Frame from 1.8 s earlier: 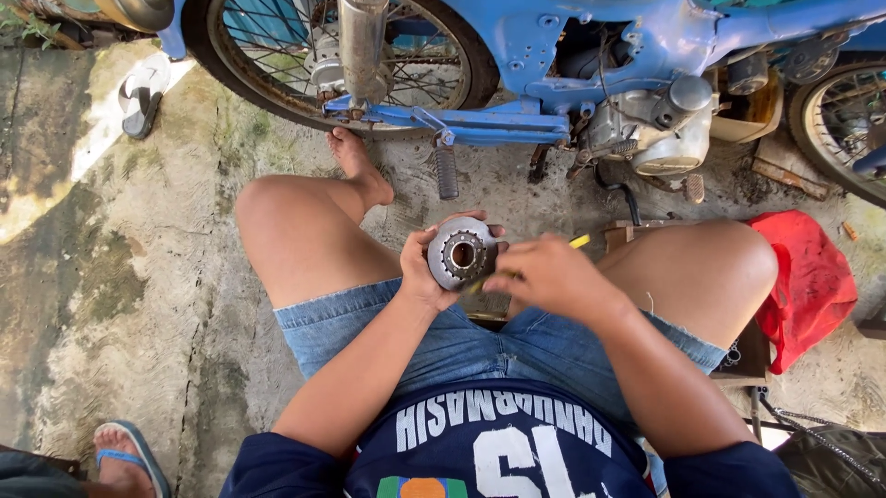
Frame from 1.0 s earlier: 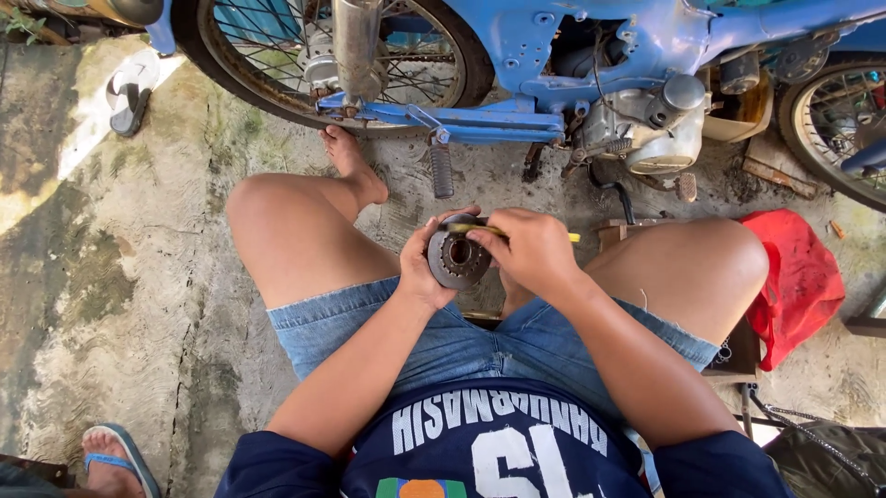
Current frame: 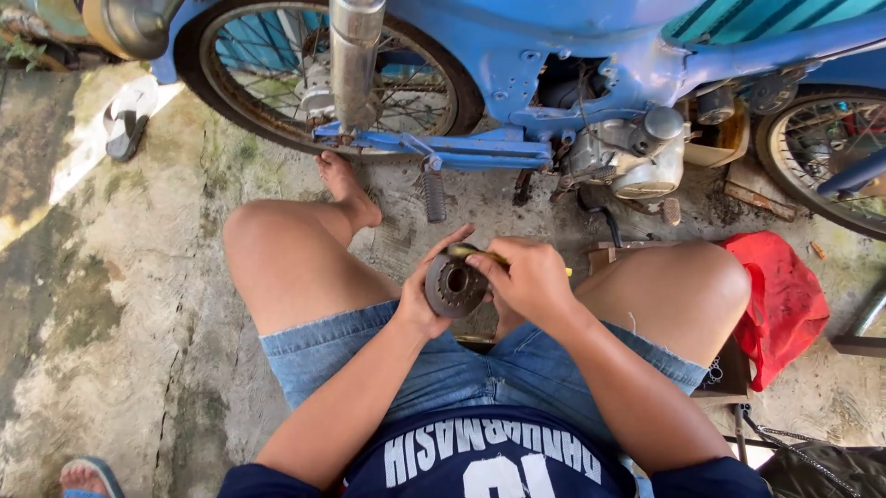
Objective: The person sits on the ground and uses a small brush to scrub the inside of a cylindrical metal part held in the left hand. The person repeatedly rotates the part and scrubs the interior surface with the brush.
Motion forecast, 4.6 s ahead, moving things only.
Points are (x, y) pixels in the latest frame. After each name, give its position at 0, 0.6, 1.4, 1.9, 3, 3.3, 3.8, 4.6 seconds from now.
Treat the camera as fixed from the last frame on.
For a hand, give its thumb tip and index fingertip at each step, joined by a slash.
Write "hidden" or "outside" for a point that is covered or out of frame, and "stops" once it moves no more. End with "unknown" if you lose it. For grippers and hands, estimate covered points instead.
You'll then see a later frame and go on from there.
small yellow brush: (507, 261) (473, 284) (494, 264) (495, 267) (506, 254) (503, 255) (489, 270) (484, 280)
left hand: (448, 259)/(468, 225) (446, 254)/(475, 247) (440, 254)/(463, 247) (443, 246)/(467, 239) (474, 258)/(471, 237) (443, 251)/(461, 238) (439, 249)/(467, 234) (439, 255)/(469, 242)
right hand: (474, 253)/(495, 270) (434, 291)/(462, 292) (453, 265)/(482, 272) (454, 276)/(482, 277) (476, 245)/(502, 268) (471, 246)/(491, 266) (465, 261)/(473, 268) (460, 274)/(461, 279)

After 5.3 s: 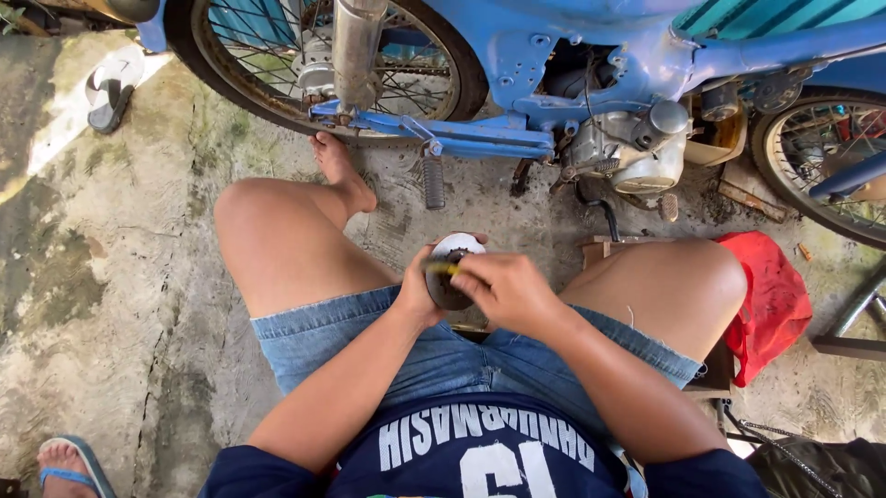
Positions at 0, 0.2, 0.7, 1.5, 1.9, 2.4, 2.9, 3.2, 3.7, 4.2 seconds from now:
small yellow brush: (482, 278) (491, 249) (499, 250) (486, 271) (504, 252) (478, 280) (480, 281) (495, 275) (494, 264) (490, 272)
left hand: (445, 232)/(471, 237) (442, 233)/(471, 247) (441, 237)/(467, 254) (449, 230)/(467, 250) (447, 241)/(469, 237) (434, 249)/(464, 235) (433, 226)/(467, 229) (434, 245)/(471, 237) (432, 247)/(468, 223) (434, 235)/(469, 230)
right hand: (459, 267)/(465, 268) (473, 244)/(474, 254) (481, 244)/(485, 250) (461, 270)/(468, 276) (487, 252)/(494, 259) (454, 280)/(462, 285) (457, 278)/(464, 276) (469, 265)/(472, 266) (470, 260)/(478, 266) (468, 266)/(474, 277)

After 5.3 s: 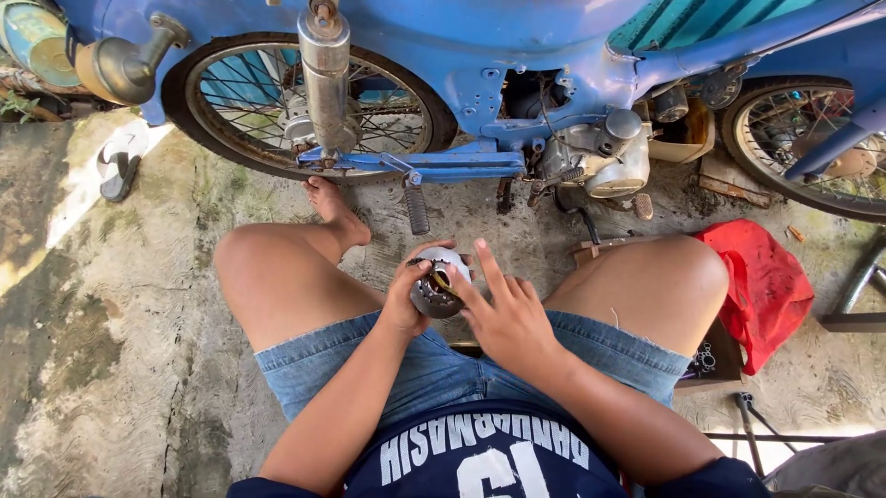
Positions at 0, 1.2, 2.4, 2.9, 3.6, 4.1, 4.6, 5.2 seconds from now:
small yellow brush: (461, 293) (466, 287) (458, 274) (461, 277) (471, 277) (461, 293) (458, 300) (465, 268)
left hand: (426, 265)/(449, 242) (416, 254)/(447, 236) (386, 242)/(431, 233) (414, 249)/(430, 241) (416, 251)/(432, 255) (420, 250)/(437, 252) (422, 254)/(437, 256) (414, 260)/(428, 265)
right hand: (464, 301)/(448, 264) (480, 294)/(430, 271) (470, 284)/(448, 256) (480, 289)/(446, 261) (487, 283)/(449, 265) (479, 295)/(438, 280) (478, 302)/(435, 290) (488, 276)/(449, 250)

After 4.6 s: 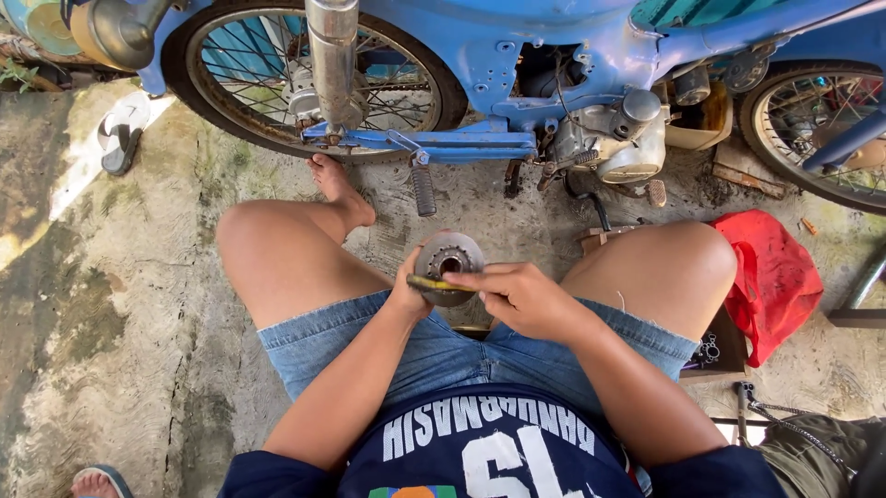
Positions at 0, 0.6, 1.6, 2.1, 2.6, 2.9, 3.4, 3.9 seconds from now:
small yellow brush: (467, 288) (475, 254) (477, 270) (463, 283) (480, 263) (478, 253) (474, 264) (469, 274)
left hand: (429, 239)/(445, 241) (421, 245)/(435, 251) (415, 238)/(437, 239) (446, 257)/(443, 251) (424, 246)/(435, 250) (428, 246)/(438, 248) (425, 242)/(443, 240) (419, 245)/(435, 241)
right hand: (487, 290)/(443, 276) (498, 263)/(459, 235) (485, 282)/(462, 274) (483, 286)/(442, 269) (495, 272)/(465, 252) (498, 261)/(461, 233) (489, 267)/(456, 242) (482, 278)/(444, 258)

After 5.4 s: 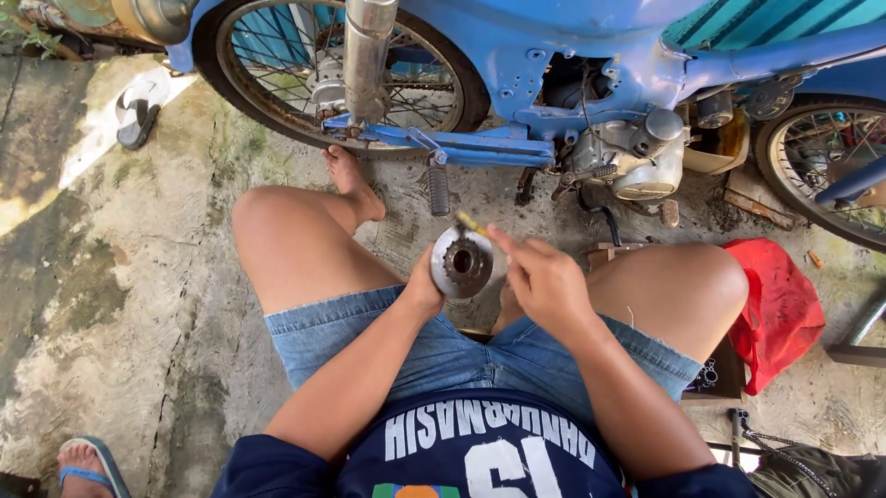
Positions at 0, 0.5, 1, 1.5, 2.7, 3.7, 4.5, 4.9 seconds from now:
round metal clutch hub with gear teeth: (462, 261) (463, 259) (465, 256) (460, 265) (455, 264) (444, 262) (450, 255) (440, 243)
small yellow brush: (500, 243) (501, 244) (500, 243) (492, 255) (481, 265) (469, 274) (480, 252) (478, 281)
left hand: (449, 246)/(465, 246) (442, 246)/(456, 243) (442, 234)/(453, 221) (433, 234)/(468, 227) (440, 233)/(474, 225) (423, 236)/(460, 219) (428, 230)/(455, 227) (430, 226)/(446, 234)
right hand: (512, 260)/(490, 241) (519, 259)/(491, 226) (518, 258)/(491, 230) (510, 265)/(478, 235) (485, 275)/(481, 284) (485, 279)/(464, 277) (503, 265)/(476, 244) (498, 287)/(465, 268)

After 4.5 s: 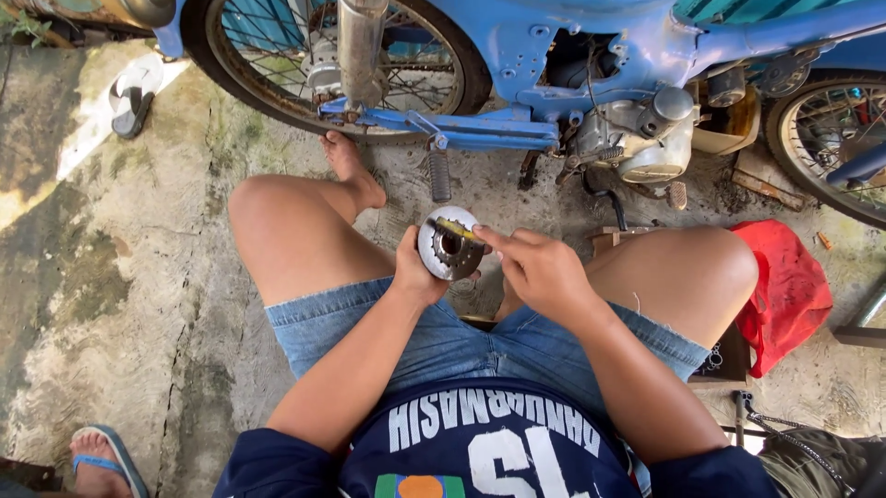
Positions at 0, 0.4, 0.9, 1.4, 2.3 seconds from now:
round metal clutch hub with gear teeth: (451, 243) (441, 231) (431, 230) (437, 232) (438, 237)
small yellow brush: (482, 241) (480, 270) (482, 270) (487, 269) (506, 240)
left hand: (428, 218)/(456, 215) (431, 214)/(447, 222) (415, 210)/(438, 219) (413, 211)/(427, 220) (418, 215)/(437, 232)
right hand: (505, 253)/(478, 232) (500, 276)/(466, 257) (503, 272)/(469, 257) (506, 275)/(473, 263) (534, 249)/(497, 229)

